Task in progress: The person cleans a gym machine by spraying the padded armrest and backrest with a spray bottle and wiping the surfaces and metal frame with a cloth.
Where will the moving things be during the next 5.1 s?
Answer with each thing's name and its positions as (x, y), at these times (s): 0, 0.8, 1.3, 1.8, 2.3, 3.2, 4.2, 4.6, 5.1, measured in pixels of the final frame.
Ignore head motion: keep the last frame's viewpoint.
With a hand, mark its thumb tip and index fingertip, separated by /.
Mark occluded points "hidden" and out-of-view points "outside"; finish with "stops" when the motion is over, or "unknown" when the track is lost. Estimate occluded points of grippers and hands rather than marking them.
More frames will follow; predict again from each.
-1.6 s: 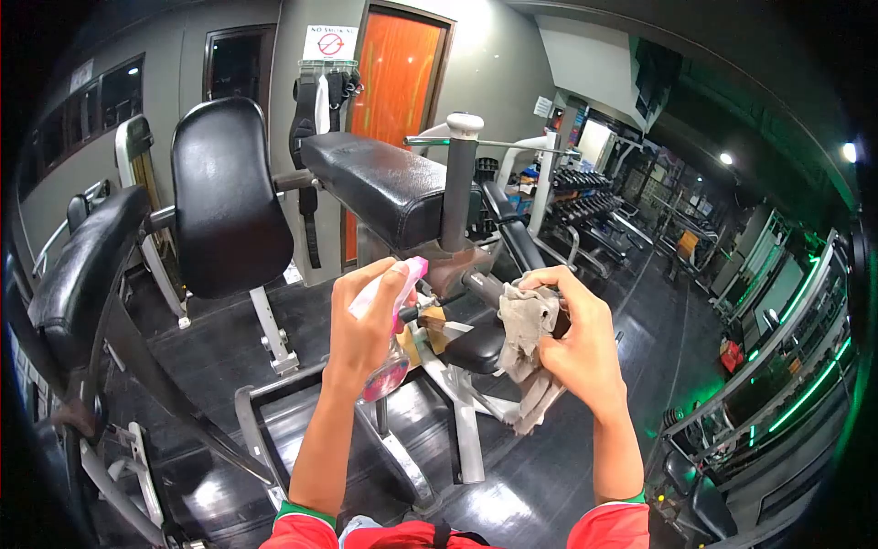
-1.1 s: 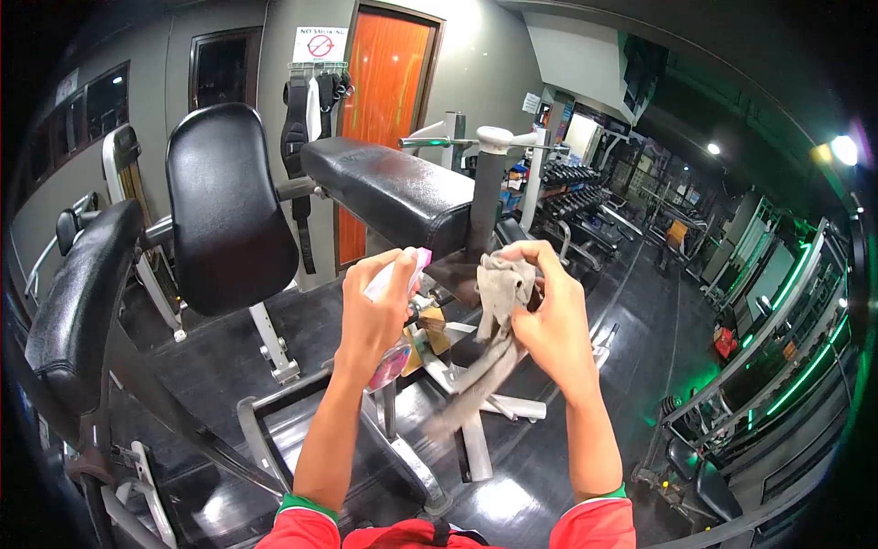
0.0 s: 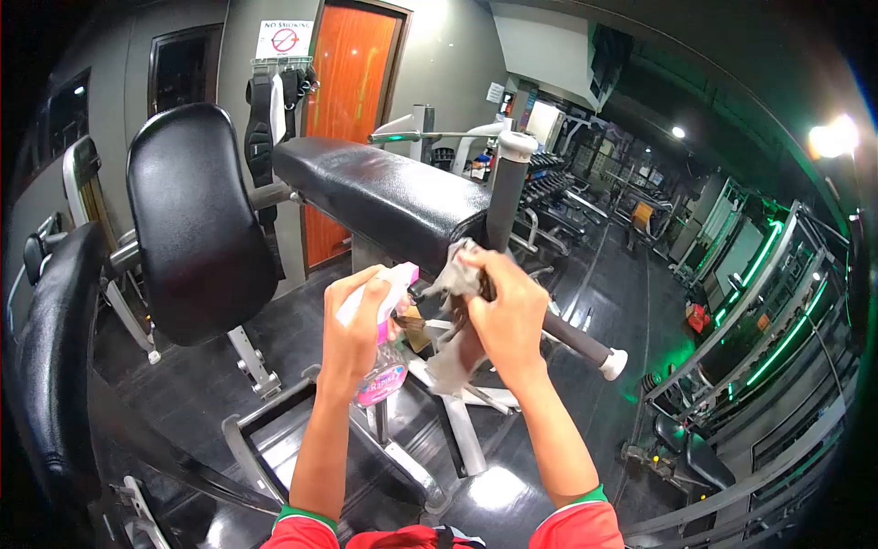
pink spray bottle: (384, 340) (404, 364) (428, 353) (460, 354) (477, 348) (469, 351) (477, 363) stops
grey cleaning cloth: (456, 309) (468, 312) (524, 339) (562, 288) (513, 302) (534, 305) (500, 291) (517, 302) (527, 305)
left hand: (381, 273)/(405, 300) (409, 295)/(430, 318) (423, 287)/(443, 312) (451, 292)/(461, 291) (458, 288)/(469, 285) (443, 287)/(458, 290) (452, 306)/(455, 289) (454, 309)/(454, 291) (444, 308)/(461, 296)
right hand: (478, 291)/(472, 259) (490, 297)/(476, 272) (505, 285)/(473, 271) (577, 240)/(550, 232) (504, 251)/(498, 238) (532, 275)/(519, 269) (497, 294)/(493, 269) (516, 308)/(523, 281) (527, 307)/(528, 284)

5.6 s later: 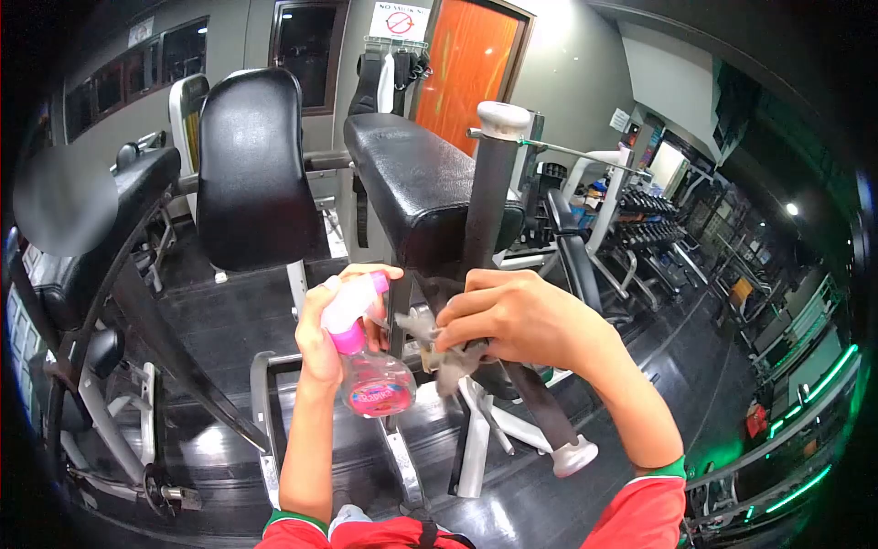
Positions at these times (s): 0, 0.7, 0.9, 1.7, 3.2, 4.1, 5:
pink spray bottle: (368, 351) (334, 338) (337, 344) (378, 363) (440, 410) (483, 465) (488, 454)
grey cleaning cloth: (442, 350) (445, 353) (477, 367) (536, 405) (560, 420) (538, 462) (517, 532)
left hand: (325, 277)/(391, 271) (331, 278)/(381, 295) (345, 285)/(387, 310) (386, 298)/(435, 339) (446, 323)/(480, 325) (509, 391)/(544, 379) (514, 365)/(544, 387)
right hand: (482, 356)/(453, 345) (464, 325)/(427, 298) (511, 366)/(474, 341) (548, 361)/(520, 334) (540, 385)/(517, 365) (558, 437)/(574, 409) (538, 483)/(528, 468)

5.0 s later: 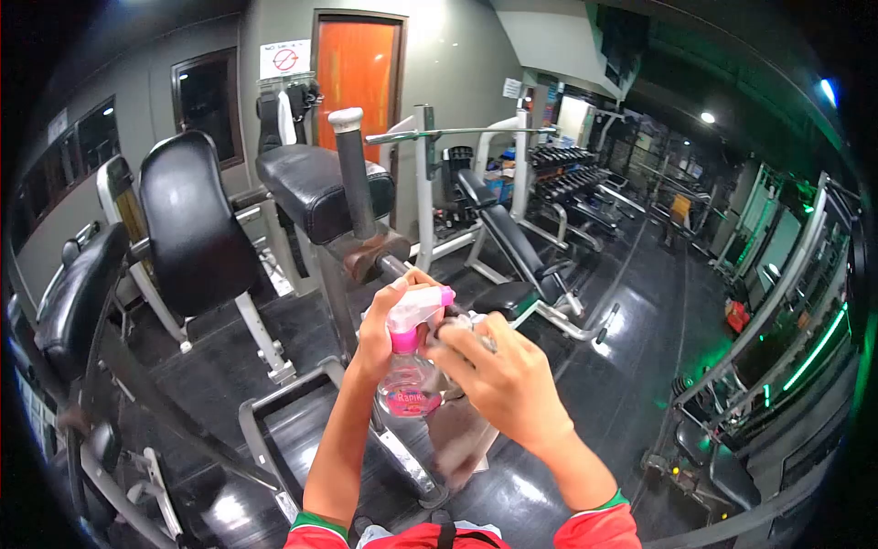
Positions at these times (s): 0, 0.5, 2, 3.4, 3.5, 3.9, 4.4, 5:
pink spray bottle: (410, 357) (405, 353) (398, 343) (243, 319) (247, 303) (266, 271) (258, 243) (254, 230)
grey cleaning cloth: (460, 419) (481, 388) (490, 365) (319, 329) (320, 310) (318, 272) (301, 243) (297, 244)
left hand: (396, 274)/(437, 293) (405, 282)/(444, 301) (403, 275)/(455, 299) (231, 270)/(263, 286) (238, 255)/(268, 274) (261, 229)/(284, 248) (239, 212)/(284, 222) (246, 197)/(278, 227)
right hand: (459, 369)/(439, 353) (492, 385)/(490, 356) (498, 355)/(511, 326) (340, 307)/(326, 287) (337, 287)/(329, 272) (315, 284)/(337, 242) (309, 258)/(294, 226) (308, 251)/(298, 214)

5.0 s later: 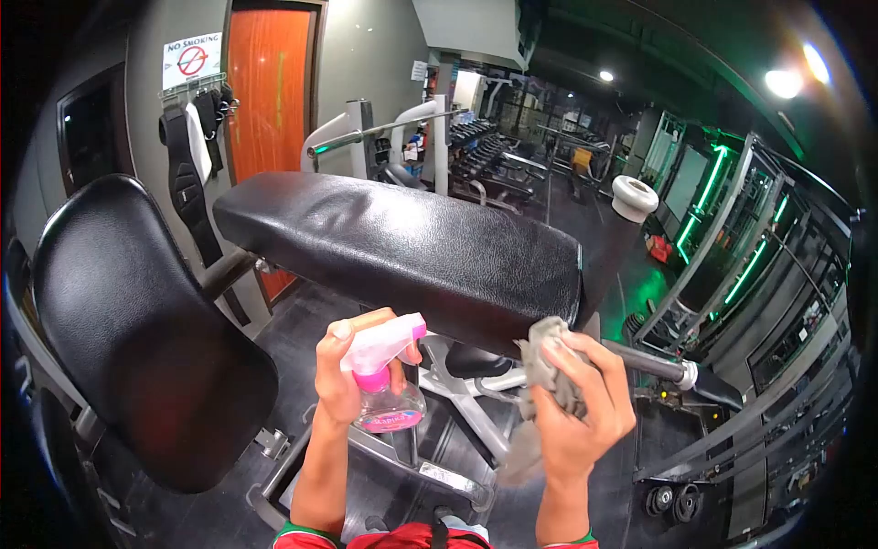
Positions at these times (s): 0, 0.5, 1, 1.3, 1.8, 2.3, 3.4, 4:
pink spray bottle: (384, 376) (370, 381) (370, 383) (345, 384) (337, 366) (300, 352) (287, 351) (245, 346)
grey cleaning cloth: (543, 382) (515, 403) (493, 392) (443, 351) (444, 341) (464, 359) (375, 352) (302, 285)
left hand: (336, 320)/(412, 350) (329, 329)/(397, 356) (324, 325)/(392, 363) (305, 335)/(372, 359) (302, 318)/(366, 341) (258, 312)/(326, 325) (268, 313)/(315, 325) (223, 316)/(270, 331)
right hand: (537, 379)/(549, 343) (522, 397)/(527, 377) (493, 395)/(499, 371) (443, 363)/(435, 335) (452, 349)/(435, 307) (470, 363)/(461, 325) (385, 363)/(373, 322) (323, 302)/(294, 260)

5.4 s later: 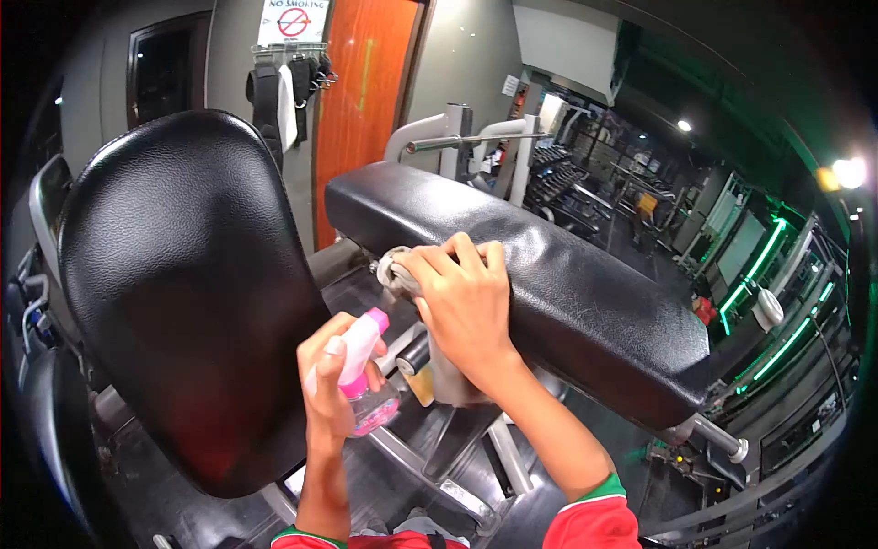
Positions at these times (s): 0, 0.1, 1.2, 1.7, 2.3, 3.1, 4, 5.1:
pink spray bottle: (359, 379) (344, 371) (334, 346) (340, 345) (340, 359) (390, 361) (374, 366) (377, 369)
grey cleaning cloth: (409, 288) (404, 297) (340, 236) (330, 233) (334, 249) (428, 346) (395, 293) (449, 356)
left hand: (335, 338)/(379, 347) (325, 323)/(360, 330) (360, 334)/(351, 317) (370, 330)/(362, 317) (363, 341)/(356, 328) (402, 328)/(401, 330) (393, 352)/(387, 347) (396, 353)/(397, 358)
right hand: (416, 283)/(409, 261) (409, 276)/(405, 258) (356, 230)/(351, 220) (351, 232)/(345, 216) (358, 242)/(360, 239) (430, 358)/(438, 328) (407, 302)/(392, 294) (474, 333)/(446, 323)

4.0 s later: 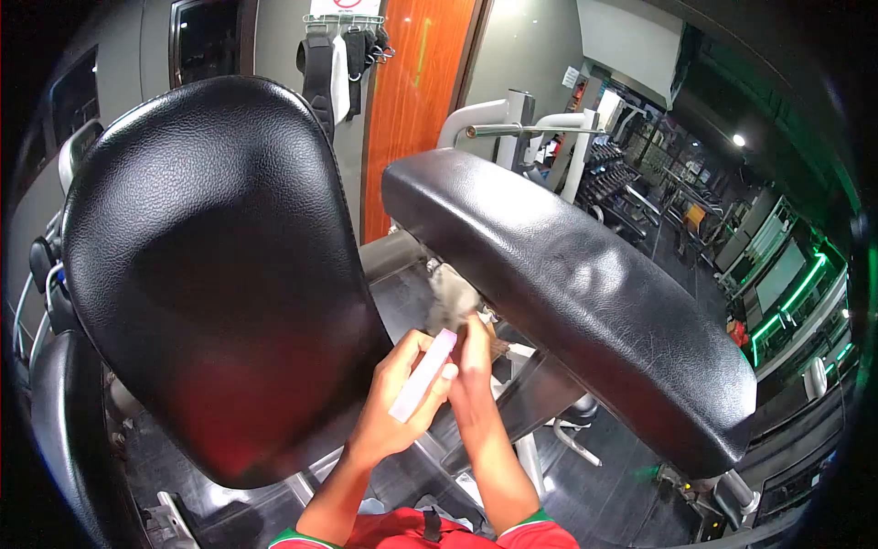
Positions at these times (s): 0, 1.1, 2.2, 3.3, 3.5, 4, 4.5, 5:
pink spray bottle: (425, 382) (430, 388) (504, 466) (562, 489) (579, 493) (603, 504) (613, 507) (601, 509)
grey cleaning cloth: (451, 295) (504, 373) (569, 451) (644, 481) (633, 461) (674, 488) (666, 494) (651, 490)
left hand: (448, 368)/(441, 361) (454, 375)/(453, 376) (521, 450)/(521, 438) (580, 476)/(579, 465) (598, 483)/(591, 474) (619, 499)/(614, 489) (631, 500)/(623, 492) (621, 502)/(610, 496)
right hand: (463, 307)/(448, 296) (533, 352)/(505, 338) (614, 438)/(591, 411) (634, 468)/(655, 473) (626, 467)/(648, 470) (664, 484)/(690, 485) (658, 500)/(679, 503) (643, 493)/(662, 501)

